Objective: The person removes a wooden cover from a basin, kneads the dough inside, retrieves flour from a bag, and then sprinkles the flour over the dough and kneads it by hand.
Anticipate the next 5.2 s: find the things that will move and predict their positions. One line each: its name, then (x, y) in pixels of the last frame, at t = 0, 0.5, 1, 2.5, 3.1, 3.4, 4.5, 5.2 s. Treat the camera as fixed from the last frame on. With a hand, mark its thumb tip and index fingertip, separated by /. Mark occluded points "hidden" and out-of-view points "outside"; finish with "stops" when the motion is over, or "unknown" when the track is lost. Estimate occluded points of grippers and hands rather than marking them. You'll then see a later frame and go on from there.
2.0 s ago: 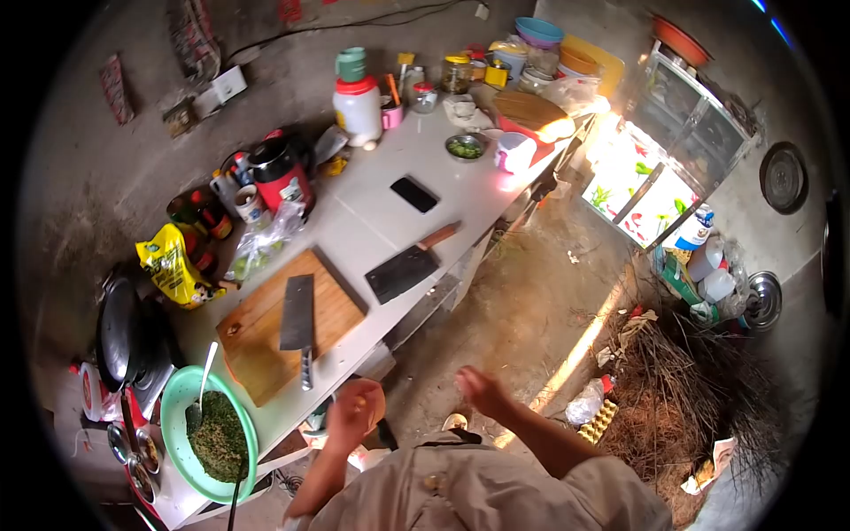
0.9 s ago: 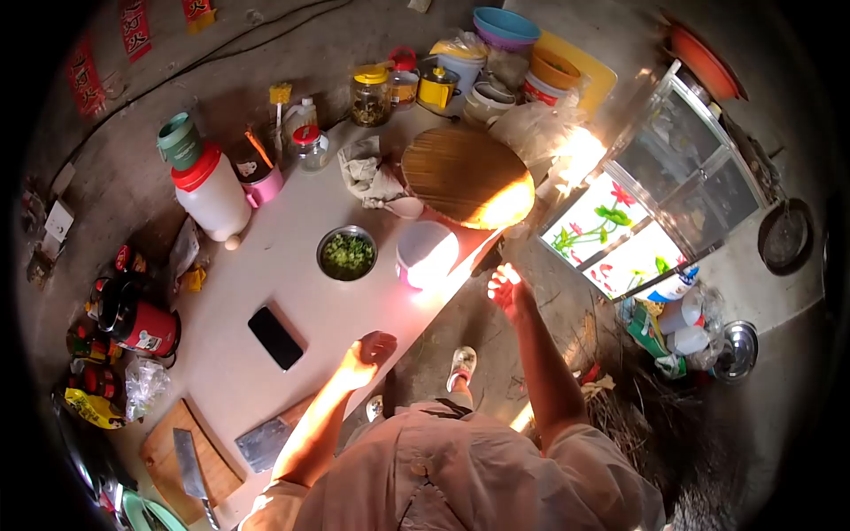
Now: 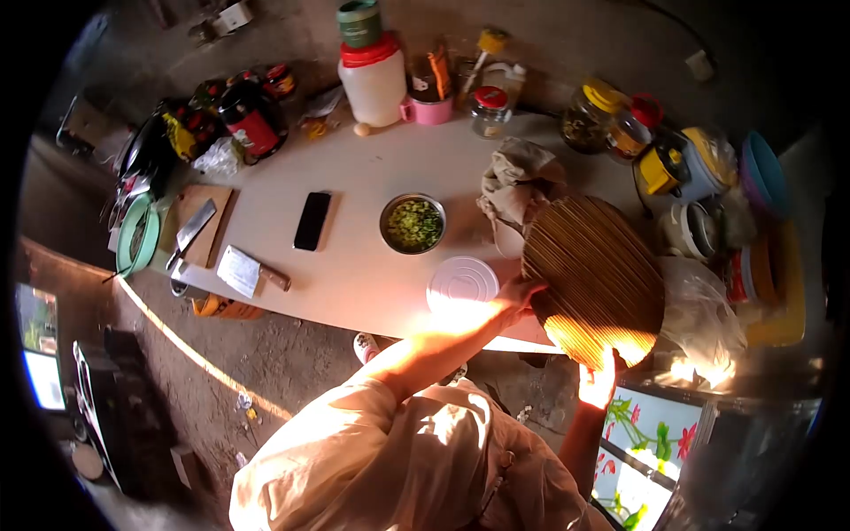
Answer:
round slatted wooden cover: (592, 281) (565, 276) (243, 204) (244, 195) stops
cleaver with wooden handle: (246, 272) (246, 272) (246, 272) (261, 279) (583, 216) (582, 190) (542, 155) (542, 155)
black smartphone: (312, 220) (312, 220) (312, 220) (312, 220) (312, 220) (312, 220) (366, 176) (472, 159)
left hand: (547, 281)/(548, 279) (500, 294)/(507, 279) (208, 246)/(216, 237) (207, 259)/(217, 267) (314, 286)/(315, 288) (331, 299)/(333, 301) (371, 200)/(346, 180) (474, 175)/(457, 157)
right hand: (614, 352)/(606, 340) (604, 376)/(609, 359) (282, 254)/(289, 248) (317, 341)/(325, 328) (581, 263)/(581, 272) (588, 235)/(592, 240) (549, 267)/(566, 250) (561, 303)/(577, 292)

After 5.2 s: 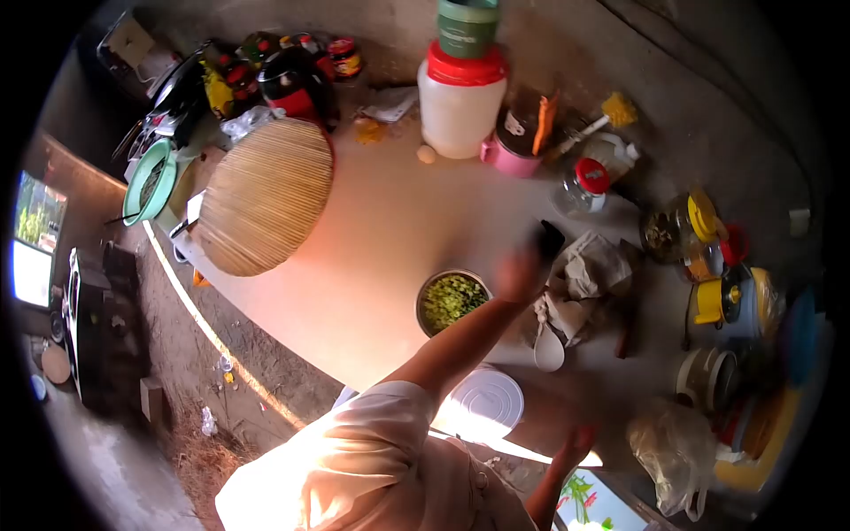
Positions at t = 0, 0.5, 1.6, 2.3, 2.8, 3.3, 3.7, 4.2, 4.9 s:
round slatted wooden cover: (266, 196) (266, 196) (274, 208) (316, 196) (341, 196) (350, 197) stops
red plastic basin: hidden hidden (244, 195) (228, 264) (206, 266) (217, 268) (212, 264) (222, 261) (225, 267)
lump of dough: hidden hidden (245, 201) (229, 264) (207, 264) (217, 263) (232, 272) (257, 278) (226, 267)
black smartphone: (546, 244) (525, 254) stops
left hand: (542, 266)/(531, 238) (279, 308)/(286, 318) (215, 232)/(227, 234) (186, 293)/(197, 293) (179, 259)/(186, 242) (213, 222)/(216, 205) (211, 221)/(211, 209) stops
right hand: (572, 430)/(591, 422) (353, 307)/(361, 304) (247, 283)/(251, 296) (292, 256)/(290, 237) (310, 260)/(311, 248) (206, 257)/(209, 240) (221, 280)/(223, 269) (263, 265)/(273, 265) (215, 270)/(223, 265)

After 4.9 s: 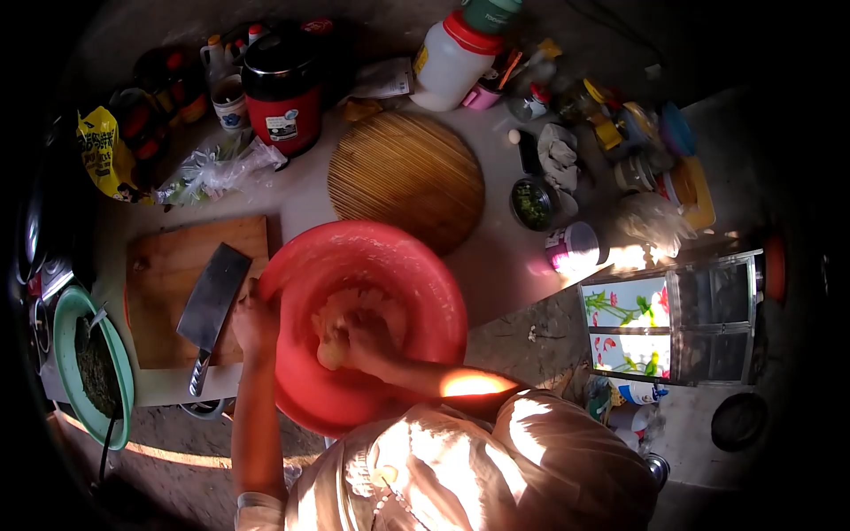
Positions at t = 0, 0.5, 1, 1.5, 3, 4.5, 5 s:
red plastic basin: (361, 327) (340, 331) (340, 334) (351, 338) (349, 328) (353, 310) (345, 309)
left hand: (276, 294)/(256, 287) (276, 294)/(258, 285) (274, 296)/(256, 286) (289, 290)/(275, 279) (291, 287)/(275, 275) (286, 277)/(270, 260) (285, 273)/(270, 261)
right hand: (342, 346)/(347, 332) (343, 350)/(313, 335) (320, 289)/(315, 272) (383, 375)/(367, 350) (347, 340)/(333, 306) (353, 286)/(353, 281) (331, 271)/(334, 265)

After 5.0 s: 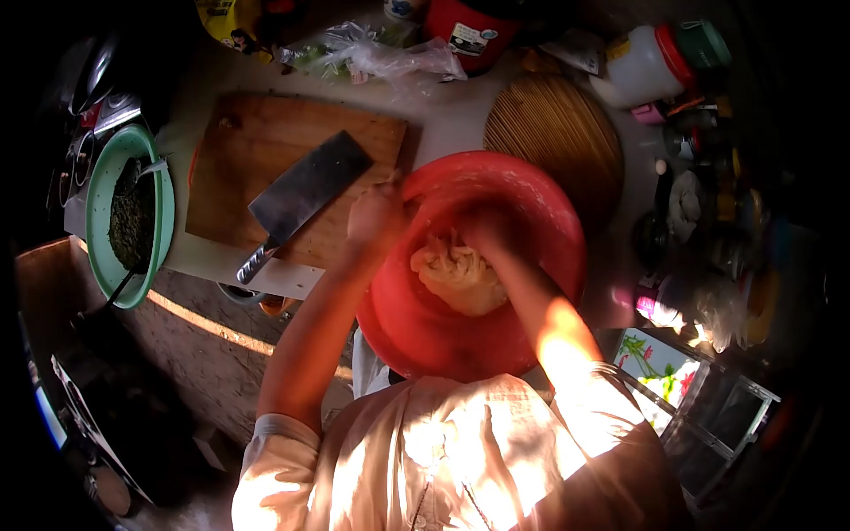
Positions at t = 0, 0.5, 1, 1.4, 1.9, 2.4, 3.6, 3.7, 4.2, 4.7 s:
lump of dough: (461, 275) (459, 281) (461, 280) (460, 281) (459, 281) (461, 281) (476, 273) (475, 273) (478, 269) (480, 259)
left hand: (420, 199)/(406, 177) (417, 198)/(402, 177) (420, 198)/(403, 179) (415, 198)/(401, 177) (413, 198)/(403, 179) (414, 199)/(400, 178) (415, 196)/(402, 178) (411, 195)/(400, 178) (408, 200)/(404, 181) (403, 191)/(404, 180)
right hand: (459, 214)/(461, 207) (426, 280)/(426, 252) (497, 260)/(496, 247) (422, 252)/(425, 239) (424, 235)/(423, 219) (440, 253)/(436, 239) (428, 296)/(420, 277) (439, 307)/(429, 289) (455, 274)/(453, 260) (422, 275)/(422, 248)

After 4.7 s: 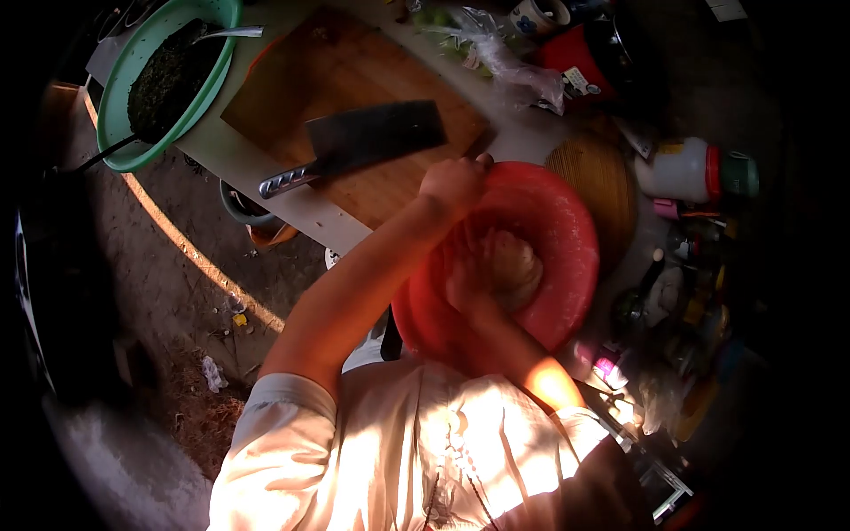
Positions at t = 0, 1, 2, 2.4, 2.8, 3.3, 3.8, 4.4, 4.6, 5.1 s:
red plastic basin: (494, 269) (498, 273) (513, 291) (509, 290) (512, 294) (511, 285) stops
lump of dough: (505, 268) (510, 272) (516, 272) (520, 275) (513, 270) (514, 268) (510, 277) (502, 284) (500, 286) (494, 286)
left hand: (477, 180)/(479, 170) (485, 191)/(481, 171) (429, 294)/(429, 282) (422, 296)/(417, 284) (438, 279)/(423, 250) (500, 198)/(482, 178) (495, 200)/(481, 181) (493, 200)/(479, 181) (495, 203)/(481, 183) (491, 202)/(474, 180)
right hand: (445, 263)/(455, 239) (488, 258)/(471, 245) (493, 256)/(502, 241) (513, 255)/(526, 236) (567, 265)/(557, 269) (523, 242)/(520, 242) (534, 283)/(533, 277) (468, 310)/(473, 308) (466, 325)/(474, 313) (511, 274)/(513, 262)

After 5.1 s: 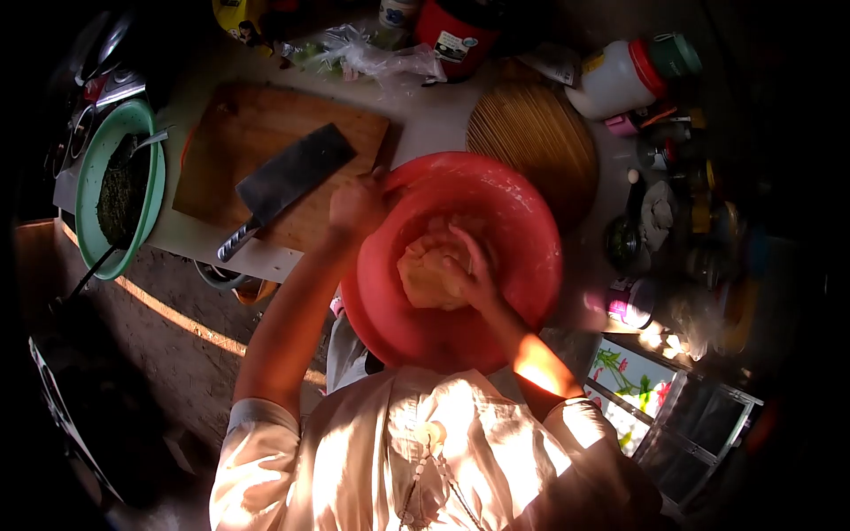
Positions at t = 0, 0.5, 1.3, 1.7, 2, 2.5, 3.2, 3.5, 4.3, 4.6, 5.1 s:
red plastic basin: (450, 263) (447, 260) (447, 256) (443, 253) (441, 253) (443, 257) (443, 254) (446, 251) (453, 247) stops
right hand: (452, 250)/(450, 238) (475, 221)/(477, 219) (415, 260)/(420, 237) (471, 221)/(473, 221) (432, 206)/(434, 197) (419, 268)/(426, 256) (488, 224)/(493, 230) (447, 247)/(453, 239) (487, 206)/(498, 211) (452, 233)/(463, 227) (468, 285)/(472, 255)

